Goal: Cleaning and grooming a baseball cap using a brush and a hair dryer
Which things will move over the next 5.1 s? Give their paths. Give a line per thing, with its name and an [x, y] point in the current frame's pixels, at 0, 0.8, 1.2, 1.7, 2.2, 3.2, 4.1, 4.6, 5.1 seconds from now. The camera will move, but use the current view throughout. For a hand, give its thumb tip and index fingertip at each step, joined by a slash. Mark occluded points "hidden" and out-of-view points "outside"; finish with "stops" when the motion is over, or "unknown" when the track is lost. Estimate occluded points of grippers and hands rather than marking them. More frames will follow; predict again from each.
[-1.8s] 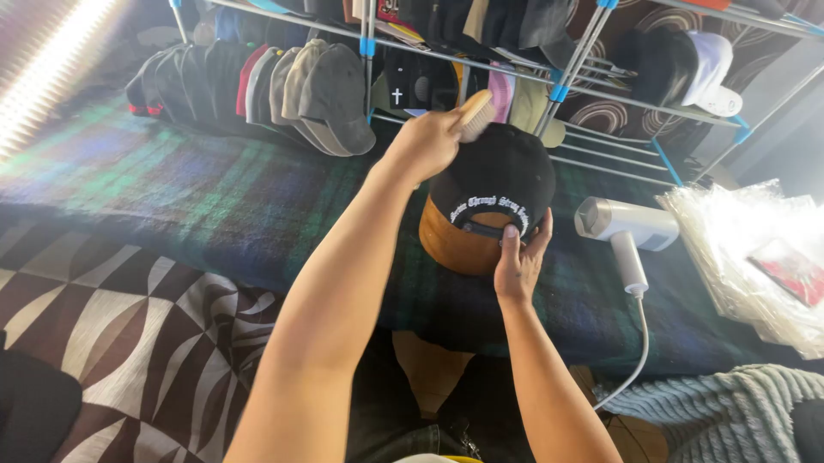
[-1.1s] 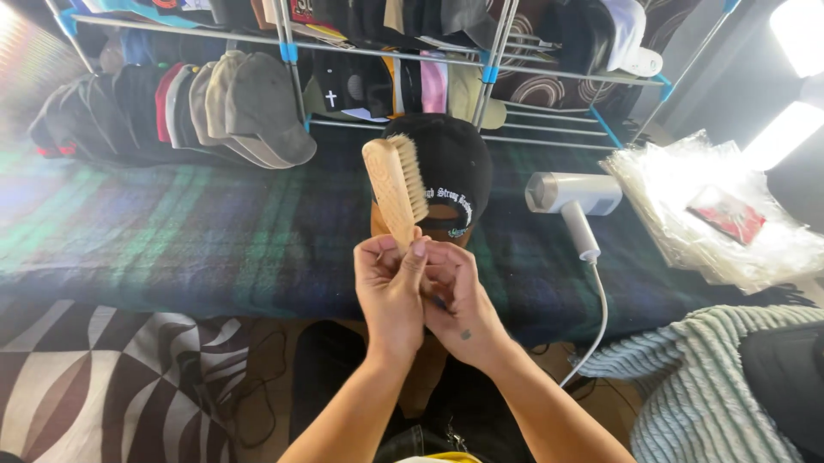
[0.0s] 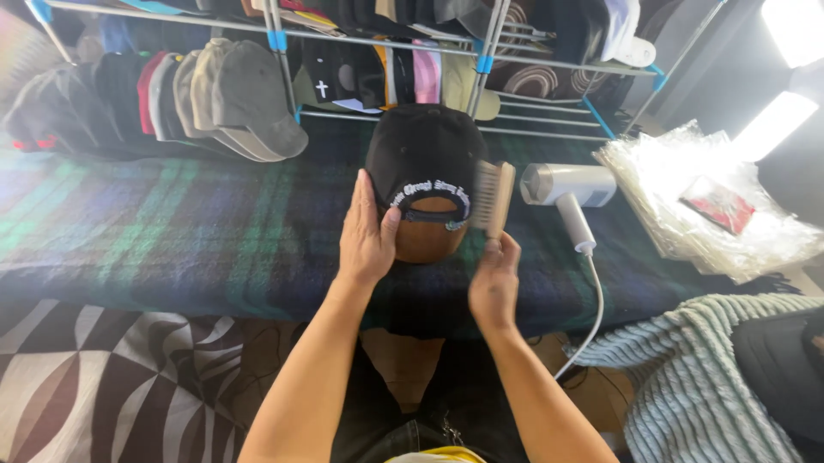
wooden bristle brush: [494, 201] [490, 126] [489, 135] [505, 190] [470, 88] [505, 176] [497, 183] [497, 165] [394, 211]
left hand: [397, 211]/[365, 174] [391, 211]/[363, 175] [388, 208]/[360, 173] [389, 207]/[362, 172] [388, 205]/[362, 172] [385, 206]/[357, 172] [389, 206]/[361, 174] [389, 205]/[362, 172] [353, 188]/[372, 175]
right hand: [494, 244]/[497, 234] [512, 158]/[500, 157] [510, 171]/[504, 159] [510, 223]/[515, 207] [502, 110]/[495, 101] [514, 215]/[519, 192] [491, 236]/[505, 210] [498, 220]/[509, 191] [432, 251]/[423, 236]

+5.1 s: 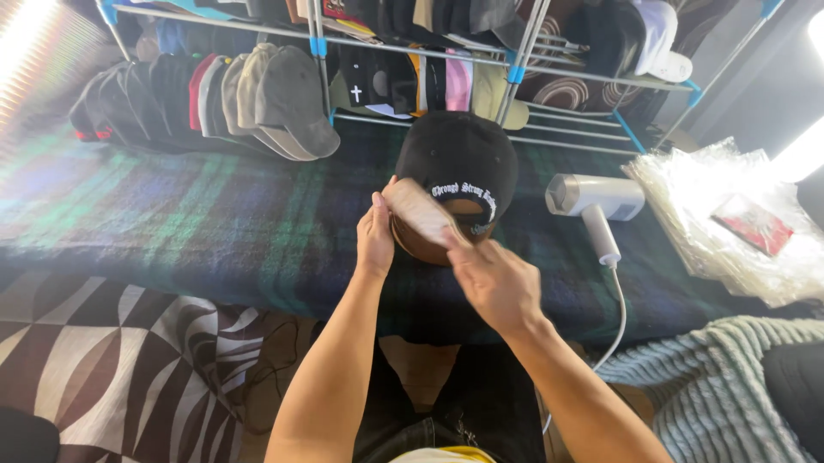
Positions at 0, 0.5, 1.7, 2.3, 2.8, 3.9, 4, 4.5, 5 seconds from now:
wooden bristle brush: [420, 213] [427, 230] [554, 233] [507, 230] [566, 217] [562, 206] [530, 192] [492, 246] [504, 141]
left hand: [381, 190]/[399, 179] [362, 196]/[382, 178] [403, 201]/[393, 174] [402, 199]/[392, 173] [400, 201]/[398, 176] [403, 201]/[394, 174] stops
right hand: [455, 255]/[446, 240] [450, 272]/[443, 247] [560, 278]/[570, 256] [525, 273]/[527, 253] [565, 266]/[582, 245] [550, 254]/[575, 231] [525, 252]/[545, 221] [489, 294]/[511, 264] [525, 187]/[531, 160]

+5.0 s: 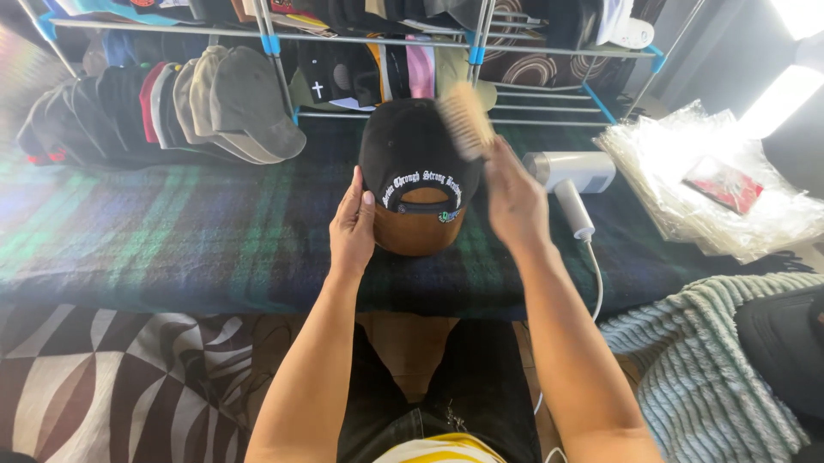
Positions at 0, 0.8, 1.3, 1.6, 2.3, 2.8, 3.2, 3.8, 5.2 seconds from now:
wooden bristle brush: [466, 122] [485, 159] [490, 126] [475, 114] [513, 124] [515, 122] [500, 191] [519, 156] [486, 96]
right hand: [492, 167]/[496, 140] [496, 211]/[507, 184] [517, 140]/[511, 142] [493, 149]/[491, 139] [530, 163]/[521, 146] [529, 147]/[524, 138] [512, 192]/[511, 188] [524, 201]/[537, 178] [508, 130]/[506, 118]

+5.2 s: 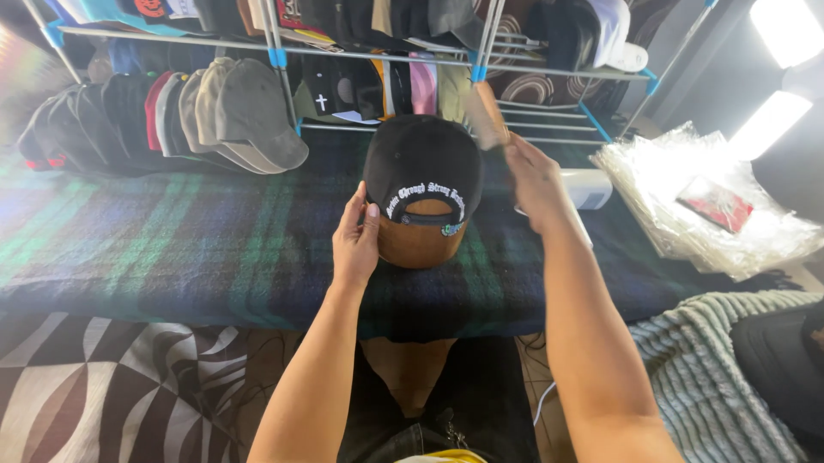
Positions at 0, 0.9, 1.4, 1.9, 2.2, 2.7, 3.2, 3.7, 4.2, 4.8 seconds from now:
wooden bristle brush: [487, 116] [473, 119] [454, 121] [385, 248] [463, 177] [452, 104] [331, 165] [376, 187] [400, 102] [351, 192]
left hand: [373, 208]/[362, 185] [372, 206]/[361, 183] [373, 207]/[362, 183] [379, 207]/[364, 183] [380, 232]/[387, 220] [437, 145]/[431, 129] [333, 209]/[316, 185] [387, 224]/[361, 195] [393, 121]/[383, 127] [357, 225]/[339, 204]
right hand: [508, 149]/[505, 137] [493, 147]/[492, 137] [480, 155]/[477, 144] [428, 270]/[425, 261] [467, 230]/[487, 219] [473, 170]/[483, 154] [481, 195]/[478, 178] stops

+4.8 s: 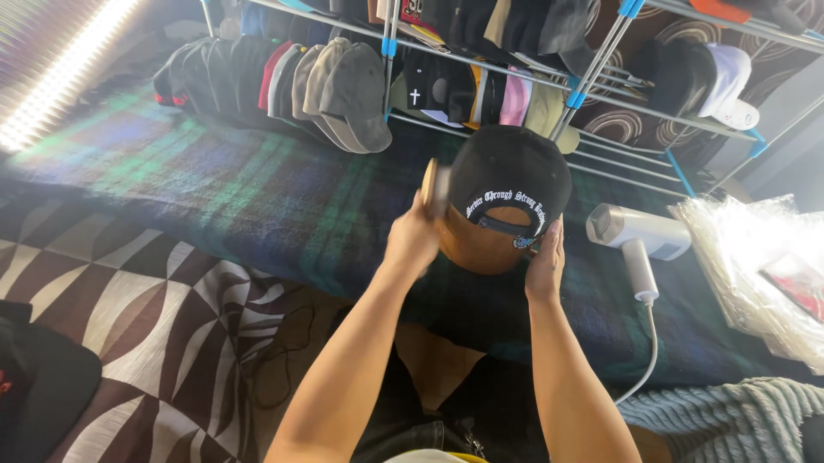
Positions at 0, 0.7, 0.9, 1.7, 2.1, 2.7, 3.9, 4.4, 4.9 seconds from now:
wooden bristle brush: [434, 188] [470, 203] [442, 177] [495, 122] [526, 111] [426, 191] [446, 148] [419, 196] [548, 166]
left hand: [432, 221]/[418, 196] [473, 244]/[453, 213] [442, 216]/[431, 188] [474, 136]/[477, 133] [503, 120]/[510, 122] [424, 220]/[420, 199] [450, 149]/[436, 160] [418, 231]/[404, 199] [467, 217]/[454, 203]
right hand: [558, 220]/[562, 204] [557, 224]/[561, 207] [557, 223]/[561, 207] [558, 222]/[561, 206] [557, 219]/[560, 205] [557, 223]/[559, 209] [555, 217]/[559, 204] [556, 233]/[568, 226] [577, 239]/[573, 195]

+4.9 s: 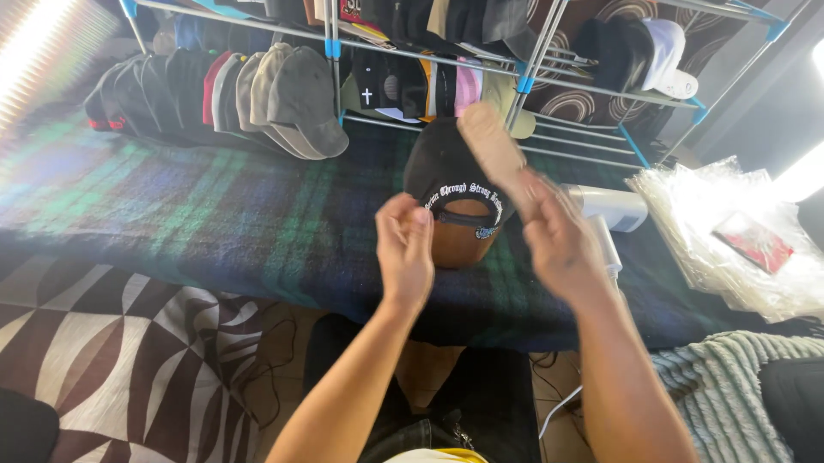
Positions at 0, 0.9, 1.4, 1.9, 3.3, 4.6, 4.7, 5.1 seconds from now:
wooden bristle brush: [496, 154] [454, 174] [468, 157] [510, 198] [523, 185] [548, 231] [543, 237] [549, 253]
left hand: [426, 214]/[412, 202] [373, 204]/[380, 190] [432, 199]/[414, 165] [427, 206]/[409, 175] [418, 203]/[400, 171] [422, 204]/[403, 174] [423, 205]/[404, 176] [437, 202]/[404, 164]
right hand: [532, 222]/[524, 180] [494, 213]/[489, 186] [497, 207]/[500, 169] [520, 247]/[533, 221] [528, 197]/[527, 197] [562, 262]/[566, 258] [554, 273]/[557, 260] [500, 220]/[535, 184]

